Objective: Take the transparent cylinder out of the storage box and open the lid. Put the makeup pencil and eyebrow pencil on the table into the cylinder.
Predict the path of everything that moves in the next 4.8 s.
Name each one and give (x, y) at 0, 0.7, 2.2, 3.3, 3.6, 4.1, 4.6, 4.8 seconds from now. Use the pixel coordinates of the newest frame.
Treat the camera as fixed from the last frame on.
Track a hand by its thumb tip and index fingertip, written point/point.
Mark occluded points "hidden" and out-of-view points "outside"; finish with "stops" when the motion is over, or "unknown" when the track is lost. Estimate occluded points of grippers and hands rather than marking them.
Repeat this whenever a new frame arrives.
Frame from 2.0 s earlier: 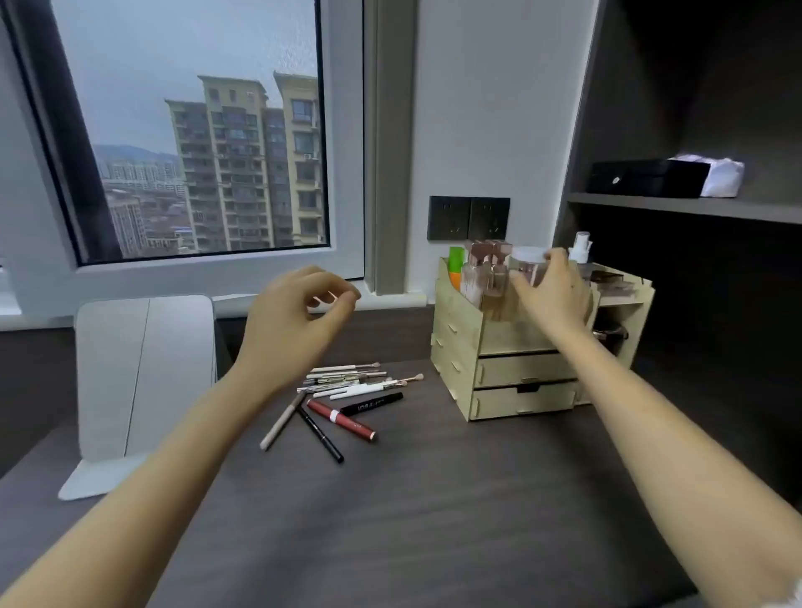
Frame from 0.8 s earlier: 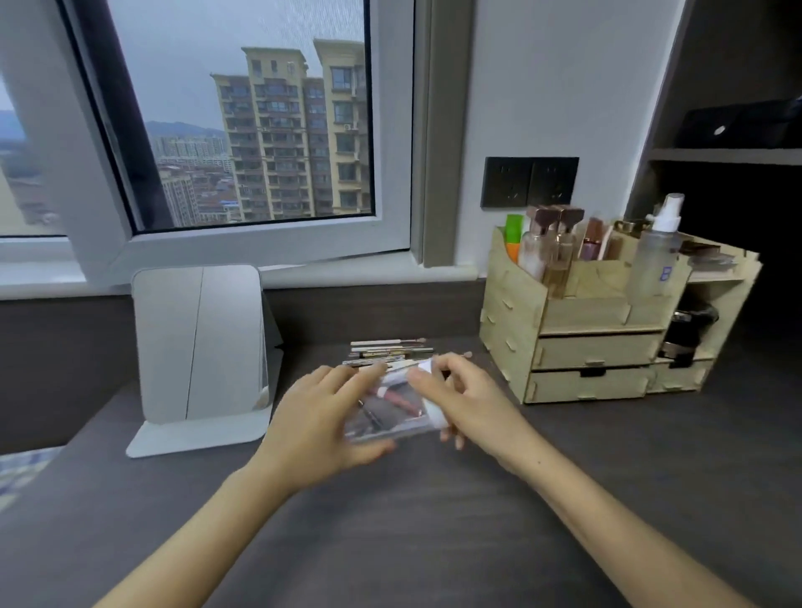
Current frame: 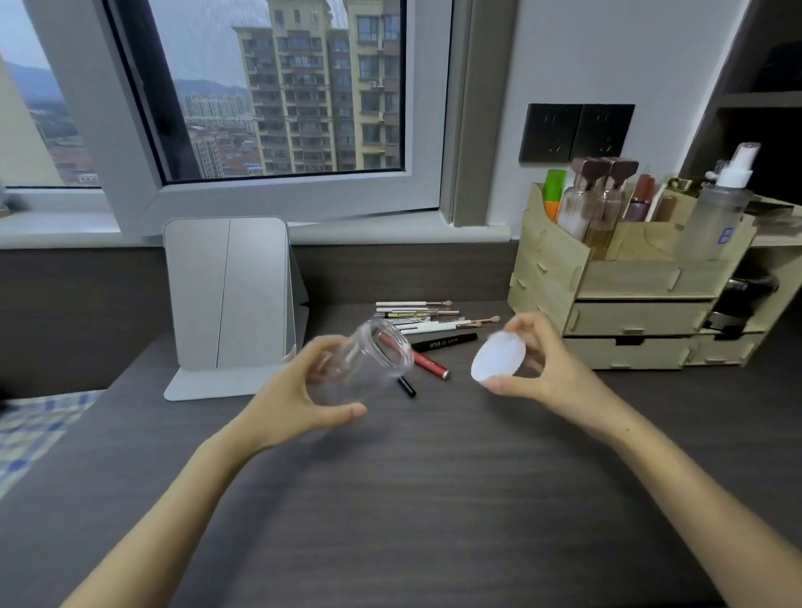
transparent plastic cylinder: (358, 365) (331, 338) (334, 359) (342, 360) (337, 353) (316, 343) (341, 357) (336, 353)
white round lid: (497, 357) (477, 411) hidden (479, 394) stops
red makeup pencil with white band: (421, 360) (421, 360) (340, 373) (342, 376) (337, 371) (317, 361) (333, 371) (325, 371)
thick black makeup pencil: (445, 341) (445, 341) (459, 369) (339, 366) (333, 362) (305, 359) stops
thin black eyeliner pencil: (401, 381) (401, 381) (401, 381) (401, 381) (401, 381) (395, 348) (385, 367) (350, 358)
left hand: (365, 413)/(356, 348) (344, 365)/(310, 314) (332, 385)/(318, 332) (342, 371)/(325, 326) (334, 367)/(315, 324) (321, 358)/(293, 321) (334, 374)/(318, 324) (333, 375)/(313, 325)
right hand: (483, 388)/(500, 333) (437, 362)/(452, 348) (457, 372)/(446, 355) (386, 346)/(389, 349) (414, 344)/(412, 353) (422, 366)/(424, 378) (406, 369)/(407, 358) (367, 352)/(383, 351)

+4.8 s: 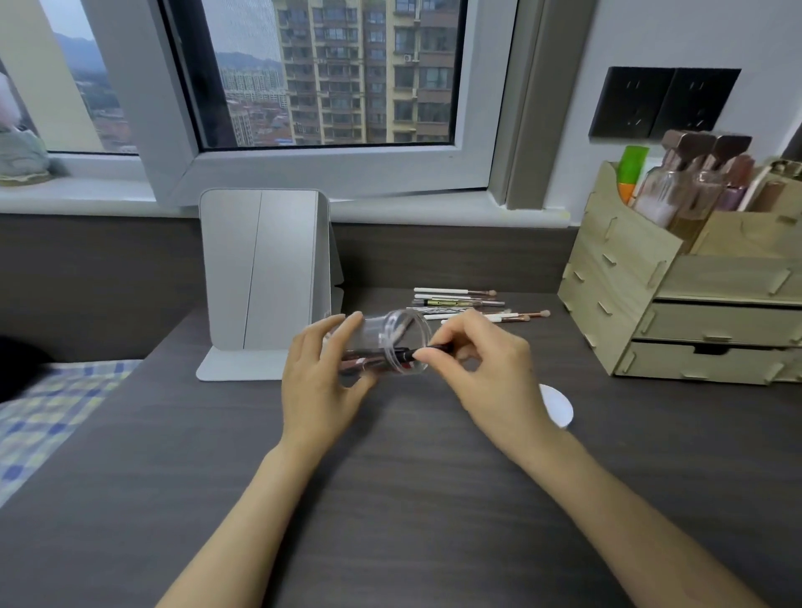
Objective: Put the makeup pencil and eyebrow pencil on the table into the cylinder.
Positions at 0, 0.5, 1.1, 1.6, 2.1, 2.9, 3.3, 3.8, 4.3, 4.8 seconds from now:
transparent plastic cylinder: (378, 343) (354, 328) (352, 328) (373, 341) (378, 346) (372, 337) (372, 337) (376, 343) (385, 345) (387, 351)
red makeup pencil with white band: (366, 362) (358, 343) (355, 343) (374, 358) hidden hidden hidden hidden hidden hidden
thin black eyeliner pencil: (403, 355) (343, 347) hidden hidden hidden hidden hidden hidden hidden hidden
beige makeup pencil: hidden (388, 341) (400, 346) (421, 342) (376, 356) (367, 344) (366, 345) (373, 350) (379, 353) (388, 359)
shiny silver makeup pencil: (438, 309) (438, 309) (438, 309) (438, 309) (438, 309) (438, 309) (437, 313) (460, 287) (460, 317) (391, 344)
left hand: (373, 367)/(355, 311) (353, 356)/(325, 299) (353, 355)/(325, 299) (370, 365)/(348, 308) (370, 370)/(356, 313) (360, 360)/(346, 307) (361, 362)/(347, 306) (370, 369)/(357, 312) (376, 367)/(365, 312) (377, 372)/(371, 316)
right hand: (418, 347)/(437, 347) (435, 327)/(416, 301) (429, 341)/(426, 334) (452, 341)/(452, 334) (422, 349)/(404, 342) (453, 305)/(453, 306) (449, 319)/(451, 315) (473, 298)/(470, 300) (482, 325)/(478, 328) (433, 334)/(421, 333)

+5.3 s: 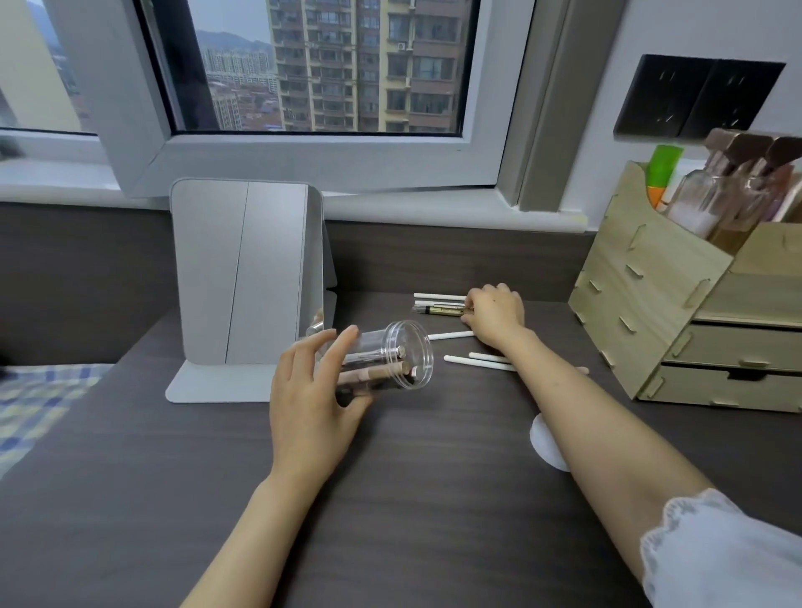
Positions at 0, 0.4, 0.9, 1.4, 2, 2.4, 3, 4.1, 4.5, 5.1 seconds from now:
transparent plastic cylinder: (381, 359) (377, 357) (387, 372) (382, 362) (380, 363) (380, 363) (383, 364) (382, 361) (396, 382) (385, 360)
gold eyebrow pencil with dark cap: (447, 311) (467, 262) (404, 378) (372, 378) (370, 377) (367, 380) (368, 383) hidden hidden hidden
slim silver eyebrow pencil: (486, 324) (486, 324) (486, 324) (486, 324) (486, 324) (486, 324) (486, 324) (485, 358) (410, 379) (377, 363)
white makeup brush: (508, 360) (508, 360) (508, 360) (508, 360) (526, 356) (504, 351) (394, 374) (391, 373) hidden hidden
left hand: (363, 389)/(351, 325) (367, 384)/(347, 323) (374, 395)/(369, 330) (371, 392)/(355, 327) (371, 394)/(356, 330) (373, 392)/(356, 330) (371, 395)/(357, 330) (377, 386)/(354, 327) (378, 399)/(379, 340) (378, 392)/(357, 328)
right hand: (464, 310)/(471, 304) (487, 287)/(486, 288) (430, 377)/(435, 374) (468, 365)/(447, 348) (573, 359)/(572, 361) (586, 351)/(576, 360) (492, 314)/(477, 321) (550, 362)/(545, 370) (442, 371)/(461, 381) (545, 369)/(544, 368)

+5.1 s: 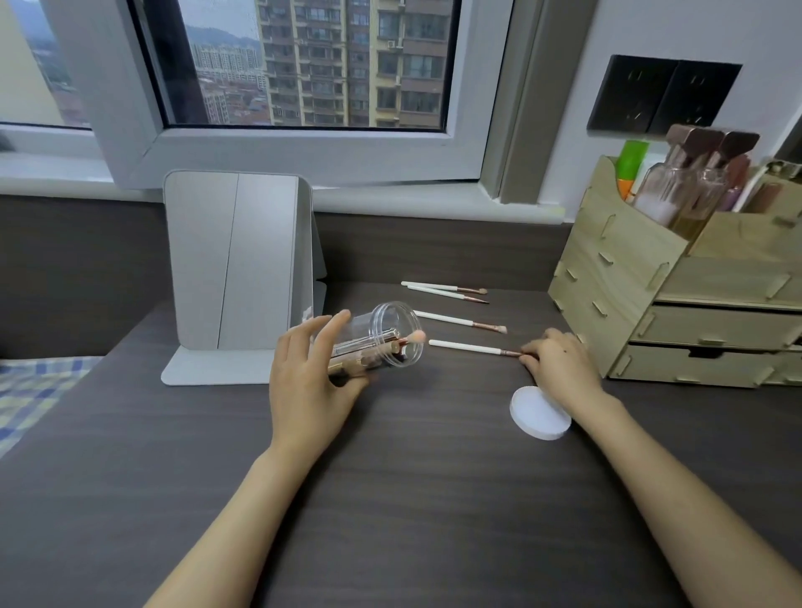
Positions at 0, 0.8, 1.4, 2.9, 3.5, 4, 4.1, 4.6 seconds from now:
white makeup brush: (480, 349) (388, 344) (362, 343) hidden hidden hidden hidden hidden
white makeup brush: (460, 321) (460, 321) (458, 320) (367, 343) hidden hidden hidden hidden
white makeup brush: (449, 293) (449, 293) (449, 293) (443, 292) (487, 278) (377, 344) (369, 339) (361, 330)
right hand: (524, 351)/(524, 351) (426, 323)/(429, 336) (491, 324)/(491, 321) (479, 300)/(479, 296) (545, 290)/(537, 291) (409, 333)/(413, 330) (429, 312)/(426, 310) (477, 296)/(474, 289)

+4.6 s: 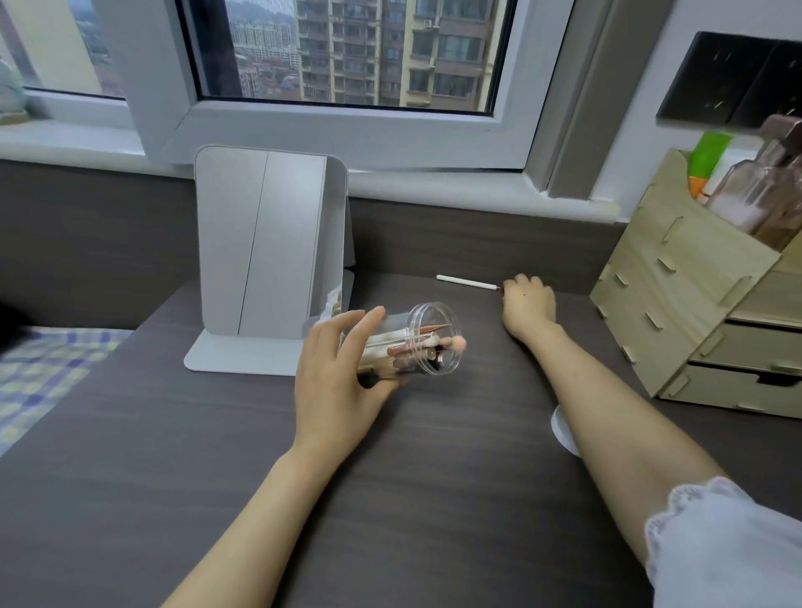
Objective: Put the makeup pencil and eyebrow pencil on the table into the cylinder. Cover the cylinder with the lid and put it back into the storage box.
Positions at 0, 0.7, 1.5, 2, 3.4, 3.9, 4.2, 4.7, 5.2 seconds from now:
transparent plastic cylinder: (403, 343) (404, 341) (413, 334) (452, 387) (497, 406) (499, 412) (507, 414) (520, 421) (521, 421)
white round lid: (565, 430) (565, 430) (588, 437) (577, 310) (606, 251) (592, 348) (582, 344) (656, 372) (648, 387)
red makeup pencil with white band: hidden hidden hidden (465, 405) (495, 416) (497, 421) (501, 431) (520, 439) (518, 445)
thick black makeup pencil: hidden hidden hidden (481, 411) (520, 437) (522, 440) (528, 450) (550, 440) (552, 439)
gold eyebrow pencil with dark cap: hidden hidden hidden (428, 412) (460, 434) (462, 435) (467, 441) (490, 417) (499, 420)
white makeup brush: (480, 285) (527, 306) (417, 328) hidden hidden hidden hidden hidden hidden
left hand: (404, 367)/(377, 306) (408, 368)/(379, 306) (430, 378)/(390, 306) (488, 418)/(462, 338) (519, 437)/(502, 359) (523, 436)/(505, 359) (533, 445)/(513, 371) (547, 452)/(516, 360) (552, 462)/(525, 364)
right hand: (513, 295)/(510, 288) (584, 298)/(575, 307) (553, 444)/(553, 387) (528, 308)/(520, 241) (598, 221)/(583, 180) (569, 340)/(561, 307) (517, 343)/(562, 322) (579, 346)/(524, 272) (577, 379)/(532, 314)

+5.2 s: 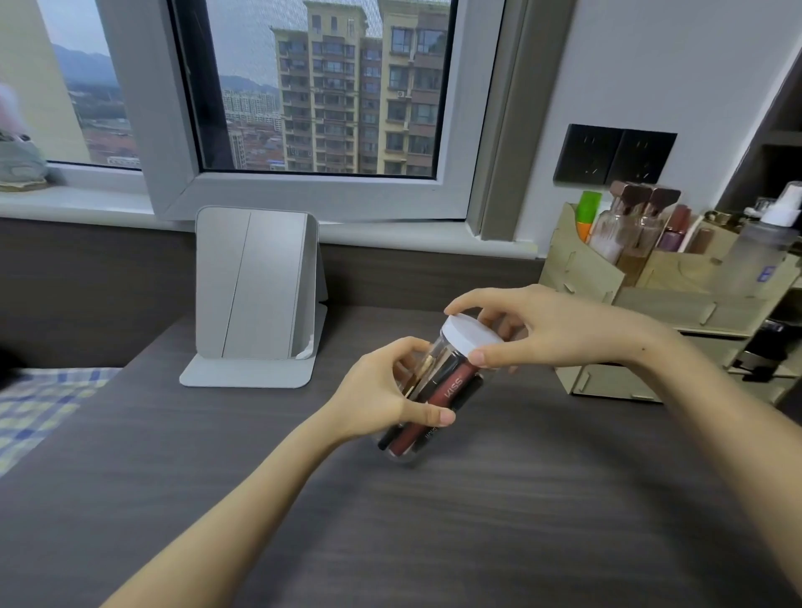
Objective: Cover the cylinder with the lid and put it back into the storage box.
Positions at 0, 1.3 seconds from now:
transparent plastic cylinder: (435, 390) (682, 219)
white round lid: (474, 337) (770, 170)
red makeup pencil with white band: (434, 406) (669, 250)
gold eyebrow pencil with dark cap: (420, 390) (656, 229)
left hand: (457, 417)/(443, 354) (551, 273)/(529, 216)
right hand: (464, 353)/(437, 314) (710, 175)/(757, 134)

